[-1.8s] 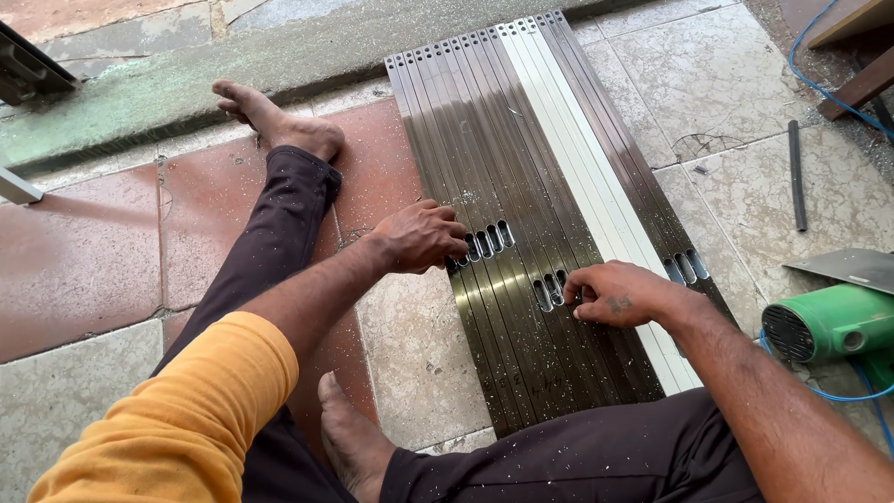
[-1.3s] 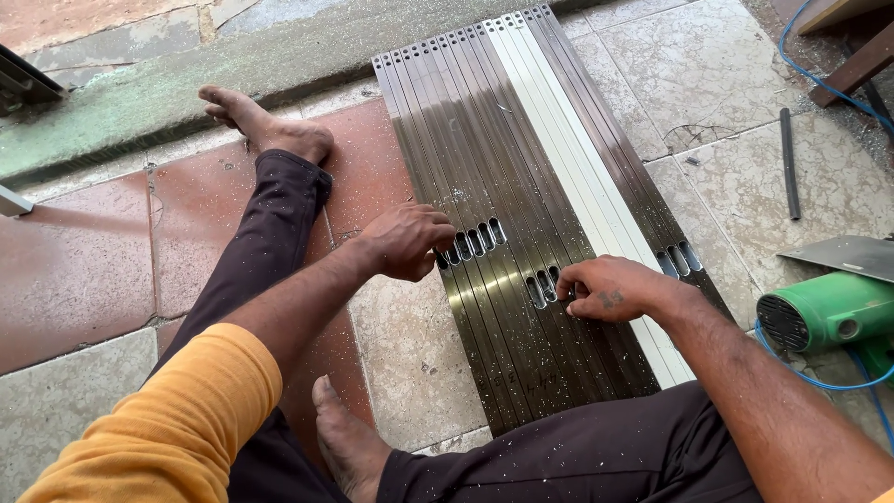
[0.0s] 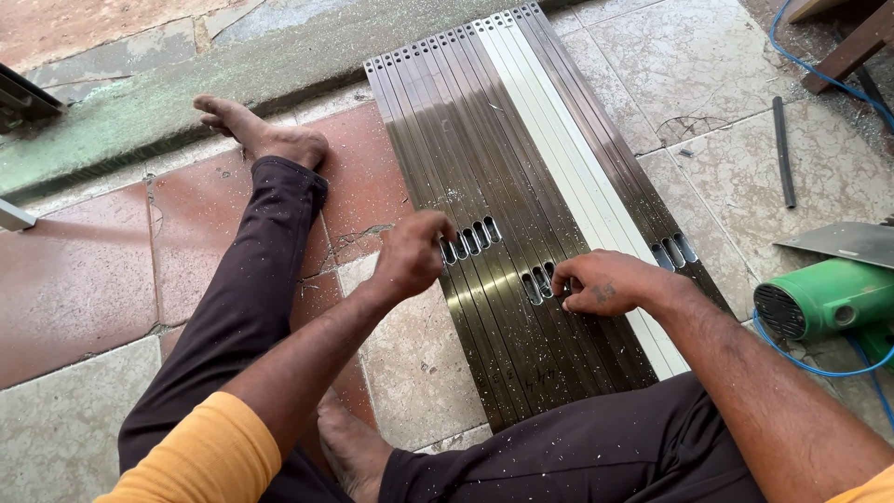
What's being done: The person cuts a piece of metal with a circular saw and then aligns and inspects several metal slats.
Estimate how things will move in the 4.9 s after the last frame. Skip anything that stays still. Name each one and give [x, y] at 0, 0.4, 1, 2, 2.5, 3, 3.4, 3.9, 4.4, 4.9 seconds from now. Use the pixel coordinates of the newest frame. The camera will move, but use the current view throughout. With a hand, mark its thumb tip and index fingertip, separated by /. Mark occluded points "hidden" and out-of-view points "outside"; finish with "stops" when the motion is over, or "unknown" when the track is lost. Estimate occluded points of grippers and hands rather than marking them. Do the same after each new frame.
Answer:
left hand: [440, 246]/[447, 251] [427, 253]/[452, 255] [444, 243]/[461, 246] [420, 255]/[456, 253] [439, 249]/[456, 251] [455, 254]/[453, 250] [447, 248]/[445, 252] [455, 248]/[442, 260] [433, 178]/[438, 177] [438, 245]/[448, 252]

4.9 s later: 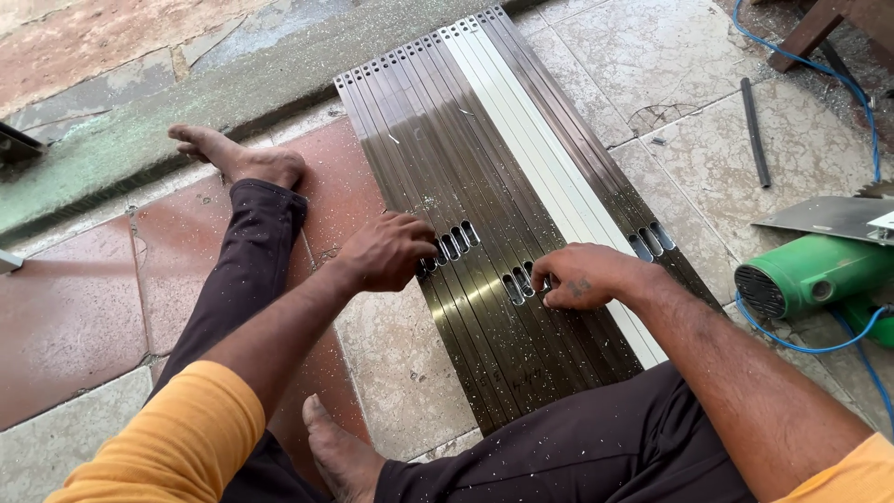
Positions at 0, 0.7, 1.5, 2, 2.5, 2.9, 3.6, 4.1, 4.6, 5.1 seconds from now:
left hand: [417, 252]/[429, 257] [403, 253]/[443, 251] [443, 261]/[439, 252] [438, 260]/[430, 246] [415, 256]/[422, 244] [417, 257]/[430, 244] [446, 253]/[428, 247] [453, 266]/[445, 273] [420, 245]/[453, 241] [430, 249]/[454, 254]

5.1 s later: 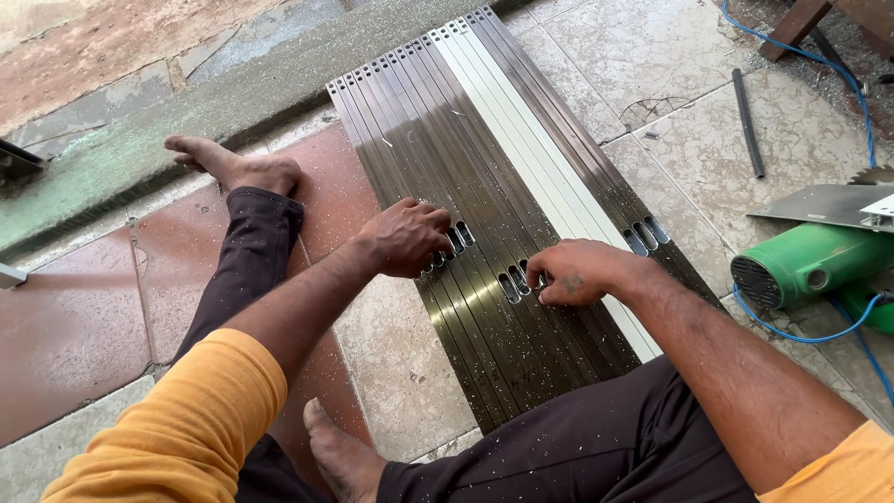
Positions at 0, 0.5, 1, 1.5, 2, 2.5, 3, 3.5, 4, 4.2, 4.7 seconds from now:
left hand: [428, 251]/[452, 255] [438, 238]/[421, 248] [447, 242]/[425, 250] [438, 250]/[431, 254] [446, 240]/[431, 246] [442, 238]/[420, 244] [442, 240]/[419, 246] [440, 238]/[418, 242] [442, 240]/[421, 248] [437, 221]/[429, 232] [424, 246]/[437, 238]

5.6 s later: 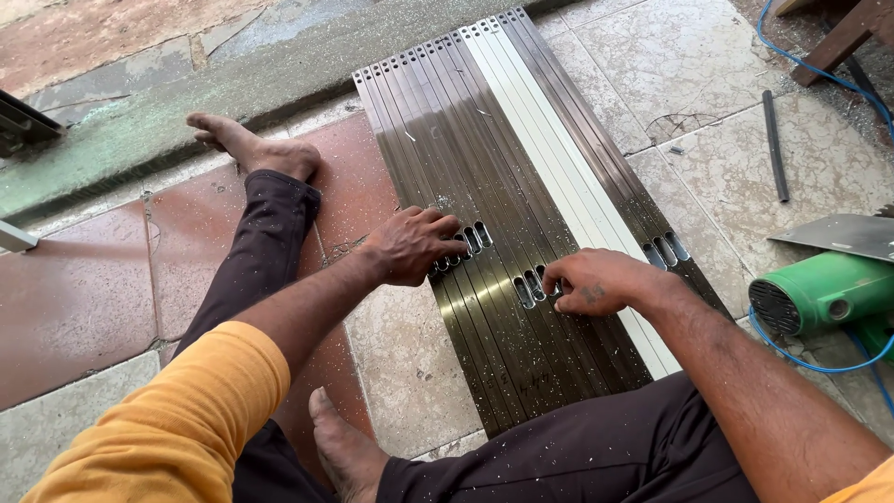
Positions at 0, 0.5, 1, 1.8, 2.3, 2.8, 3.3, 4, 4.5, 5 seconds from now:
left hand: [434, 250]/[469, 246] [458, 274]/[462, 263] [434, 283]/[466, 260] [463, 227]/[450, 234] [393, 194]/[403, 179] [504, 328]/[501, 291] stops
right hand: [562, 307]/[553, 293] [562, 305]/[553, 291] [562, 305]/[554, 291] [560, 303]/[550, 289] [562, 301]/[553, 288] [486, 248]/[489, 245] [486, 243]/[489, 246] [483, 242]/[491, 250] [490, 240]/[492, 242] [480, 244]/[486, 244]

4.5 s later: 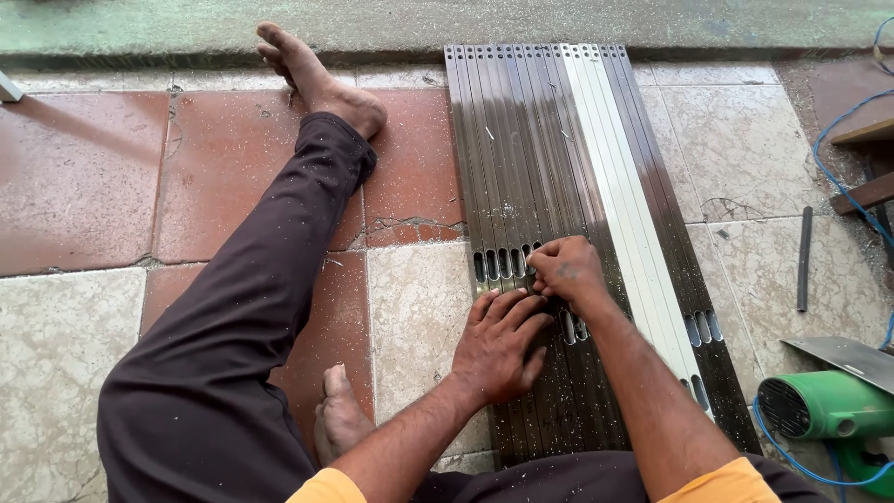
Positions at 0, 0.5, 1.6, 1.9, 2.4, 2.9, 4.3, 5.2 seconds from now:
left hand: [540, 352]/[543, 314] [538, 350]/[544, 311] [537, 348]/[538, 312] [535, 348]/[541, 313] [534, 346]/[541, 312] [510, 291]/[518, 256] [510, 274]/[517, 259] [495, 266]/[526, 260]
right hand: [535, 257]/[534, 259] [525, 258]/[528, 260] [520, 256]/[531, 260] [555, 232]/[554, 241] [550, 217]/[548, 215] [588, 327]/[582, 295] [603, 313]/[594, 279] [604, 315]/[595, 279]

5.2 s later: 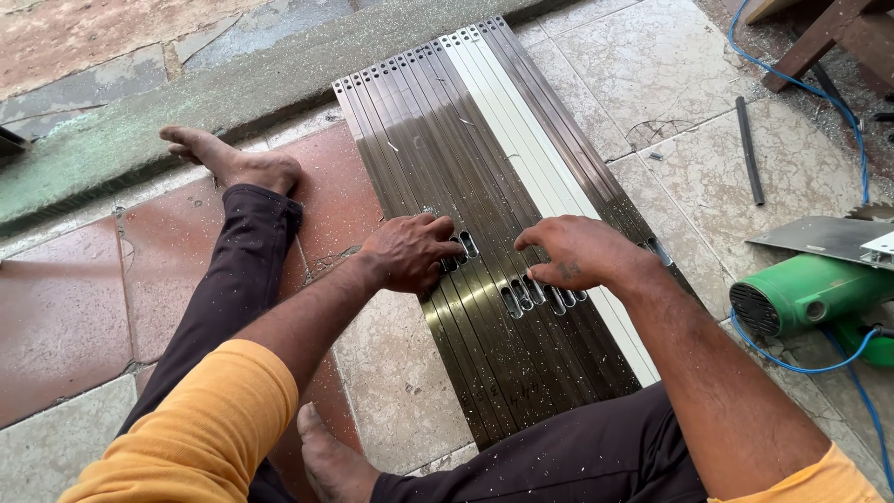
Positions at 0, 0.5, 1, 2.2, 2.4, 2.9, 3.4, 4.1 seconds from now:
left hand: [434, 265]/[464, 250] [423, 272]/[466, 260] [412, 256]/[468, 267] [424, 267]/[459, 259] [426, 265]/[443, 252] [450, 246]/[446, 247] [439, 244]/[435, 253] [449, 243]/[443, 248]

